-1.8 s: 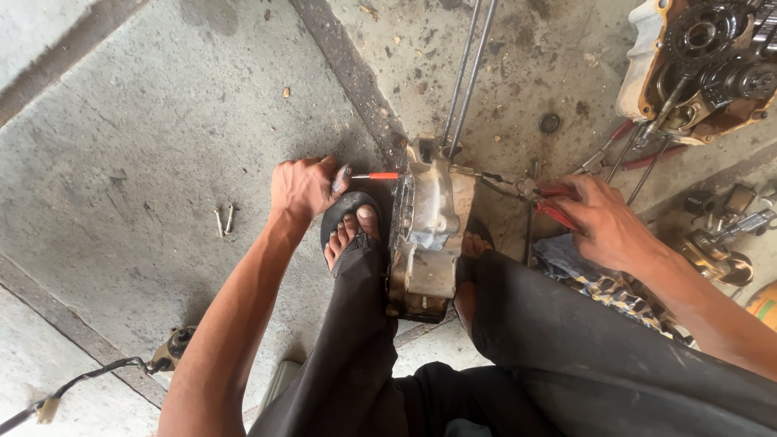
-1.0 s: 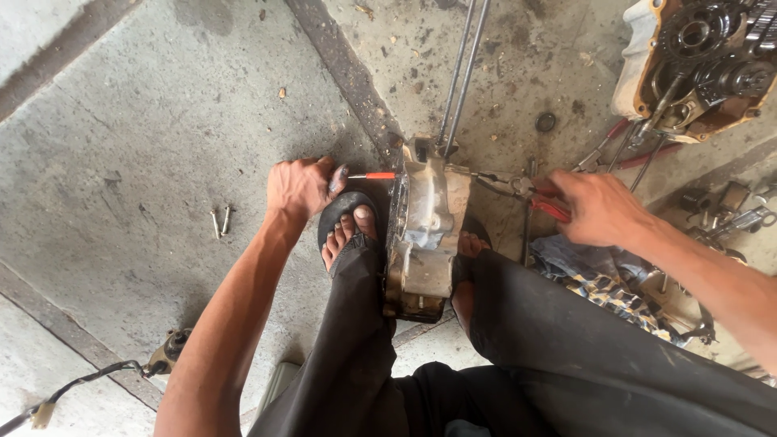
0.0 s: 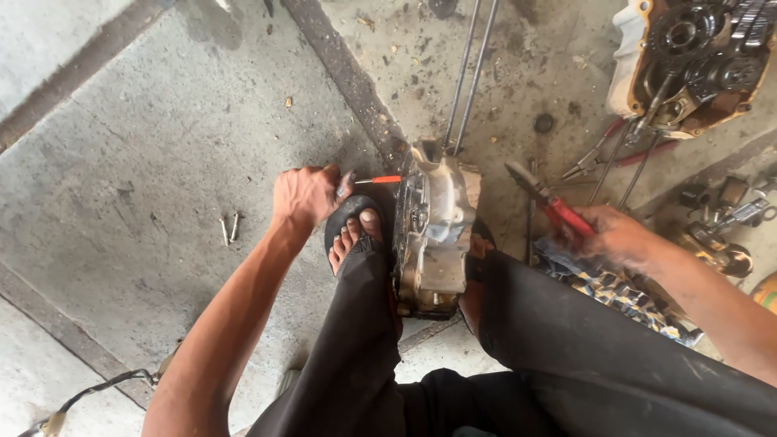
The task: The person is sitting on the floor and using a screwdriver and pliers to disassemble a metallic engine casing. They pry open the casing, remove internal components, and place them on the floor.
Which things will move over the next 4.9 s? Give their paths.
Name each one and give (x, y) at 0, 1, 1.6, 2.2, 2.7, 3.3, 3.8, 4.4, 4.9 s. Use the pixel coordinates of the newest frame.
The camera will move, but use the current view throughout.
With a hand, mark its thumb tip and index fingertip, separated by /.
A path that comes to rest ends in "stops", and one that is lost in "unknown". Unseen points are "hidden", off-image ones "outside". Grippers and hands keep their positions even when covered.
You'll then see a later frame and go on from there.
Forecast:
red-handled pliers: (550, 204) (543, 201) (542, 203) (547, 197) (446, 265) (532, 209) (540, 212) (530, 207) (526, 207)
screwdriver with orange shaft: (370, 181) (372, 185) (370, 181) (367, 170) (363, 188) (359, 209) (366, 192) stops
left hand: (351, 174)/(325, 191) (353, 176)/(327, 192) (352, 172)/(328, 185) (349, 160)/(324, 175) (370, 196)/(347, 210) (338, 209)/(319, 222) (349, 184)/(329, 193) (349, 186)/(322, 202) (345, 184)/(318, 202)
right hand: (581, 256)/(564, 233) (606, 222)/(565, 231) (578, 241)/(553, 230) (584, 235)/(557, 219) (463, 278)/(441, 265) (549, 235)/(520, 209) (577, 249)/(548, 237) (586, 223)/(555, 234) (574, 234)/(546, 233)

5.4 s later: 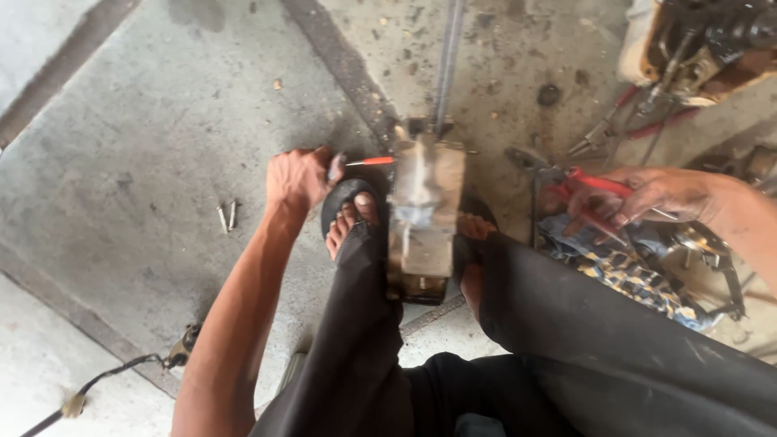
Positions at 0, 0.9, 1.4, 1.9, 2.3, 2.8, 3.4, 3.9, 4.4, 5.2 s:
red-handled pliers: (568, 182) (546, 177) (544, 180) (544, 179) (541, 188) (507, 213) (564, 63) stops
metal T-handle wrench: (535, 209) (535, 209) (535, 209) (535, 209) (535, 209) (535, 209) (535, 209) (528, 279) (629, 251) (560, 171)
right hand: (625, 223)/(574, 210) (613, 193)/(578, 202) (612, 196)/(576, 206) (610, 195)/(580, 203) (597, 218)/(553, 213) (554, 232)/(518, 210) (528, 271)/(543, 232) (563, 256)/(569, 220) (663, 283)/(662, 251) (620, 183)/(612, 188)

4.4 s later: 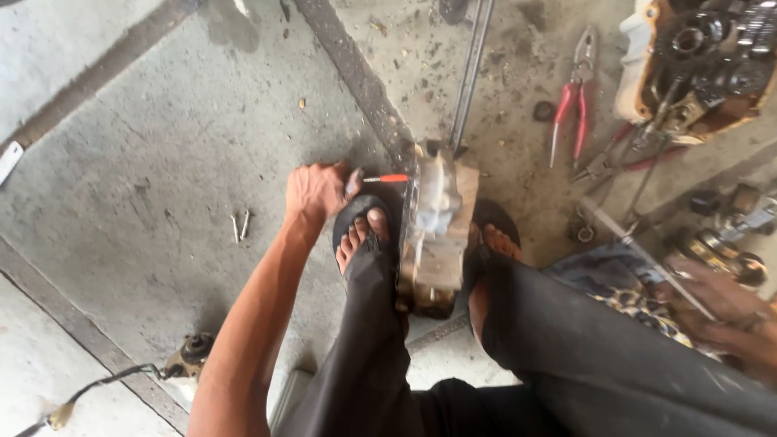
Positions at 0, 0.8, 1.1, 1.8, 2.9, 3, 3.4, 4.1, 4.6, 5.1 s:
engine casing half with long studs: (437, 229) (437, 229) (437, 229) (437, 229) (396, 224) (408, 213) (412, 212) (396, 213) stops
metal T-handle wrench: (649, 260) (575, 201) (572, 200) (572, 207) (545, 193) (538, 180) (621, 182) (595, 189) (588, 182) (596, 185)
left hand: (359, 175)/(342, 181) (350, 177)/(335, 189) (354, 178)/(335, 191) (355, 174)/(335, 187) (339, 178)/(328, 177) (341, 186)/(333, 184) (354, 175)/(342, 179) (341, 187)/(320, 207) (327, 188)/(321, 204) (324, 187)/(322, 202)
right hand: (675, 300)/(672, 269) (626, 205)/(619, 210) (624, 202)/(614, 205) (612, 228)/(608, 201) (591, 195)/(592, 204) (587, 188)/(584, 192) (672, 188)/(667, 163) (654, 201)/(664, 221) (644, 193)/(645, 202) (653, 198)/(654, 189)

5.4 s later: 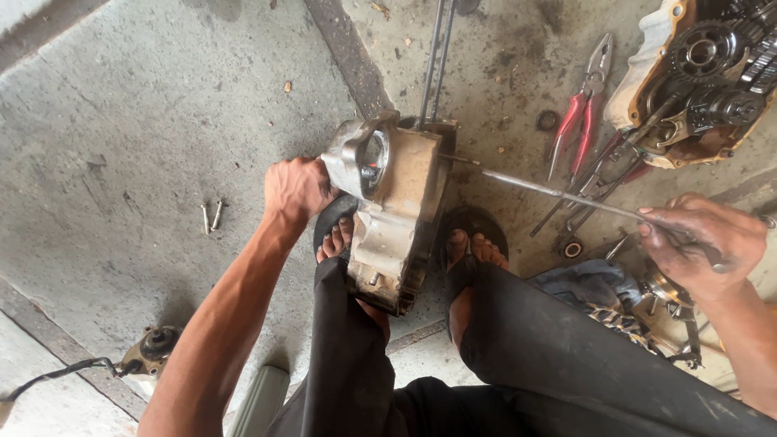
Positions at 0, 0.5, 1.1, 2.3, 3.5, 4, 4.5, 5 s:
engine casing half with long studs: (392, 211) (386, 210) (387, 211) (381, 204) (381, 211) (449, 211) (446, 216) (473, 220)
metal T-handle wrench: (595, 204) (590, 197) (594, 202) (586, 189) (585, 191) (645, 198) (630, 190) (630, 190)
left hand: (316, 169)/(309, 184) (330, 174)/(307, 190) (315, 167)/(309, 187) (331, 168)/(307, 185) (336, 168)/(312, 181) (368, 182)/(336, 199) stops
right hand: (653, 219)/(656, 203) (651, 215)/(658, 200) (656, 228)/(663, 211) (675, 211)/(657, 210) (659, 217)/(633, 228) (646, 237)/(626, 219) (416, 195)/(467, 124) (503, 204)/(529, 135)

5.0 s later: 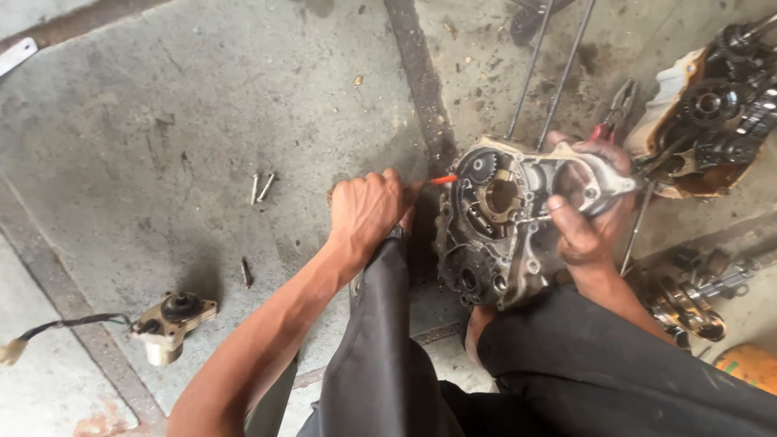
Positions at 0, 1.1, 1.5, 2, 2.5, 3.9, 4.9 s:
engine casing half with long studs: (516, 221) (493, 237) (493, 236) (495, 227) (489, 231) stops
screwdriver with orange shaft: (431, 182) (420, 189) (421, 177) (463, 194) hidden hidden hidden
metal T-handle wrench: (636, 231) (636, 231) (636, 231) (636, 231) (623, 217) (602, 158) (613, 163)
left hand: (419, 183)/(382, 194) (381, 193)/(394, 182) (387, 160)/(389, 151) (433, 125)/(433, 123) (467, 213)/(487, 180) (544, 164)/(542, 152) (562, 158)/(566, 172)
right hand: (557, 200)/(583, 146) (489, 214)/(522, 144) (483, 215)/(519, 148) (495, 231)/(527, 156) (596, 260)/(641, 254) (639, 157)/(639, 156) (687, 155)/(660, 156)

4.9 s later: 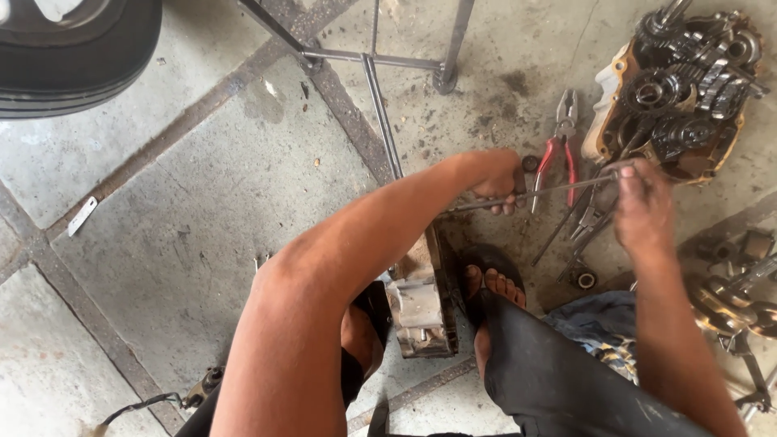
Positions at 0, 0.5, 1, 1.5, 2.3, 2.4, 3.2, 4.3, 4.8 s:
metal T-handle wrench: (559, 188) (562, 181) (558, 203) (573, 193) (568, 182) (570, 185) (549, 204) (565, 230) (562, 228)
left hand: (509, 193)/(518, 205) (518, 197)/(525, 211) (530, 214)/(529, 227) (545, 207)/(545, 215) (537, 198)/(531, 209) (539, 200)/(531, 212) (507, 220)/(500, 225) (532, 224)/(536, 230) (530, 222)/(534, 232)
right hand: (628, 166)/(612, 170) (628, 156)/(620, 158) (618, 184)/(599, 187) (681, 144)/(663, 161) (643, 152)/(633, 160) (657, 158)/(642, 166) (604, 218)/(582, 205) (675, 237)/(660, 259) (670, 228)/(655, 252)

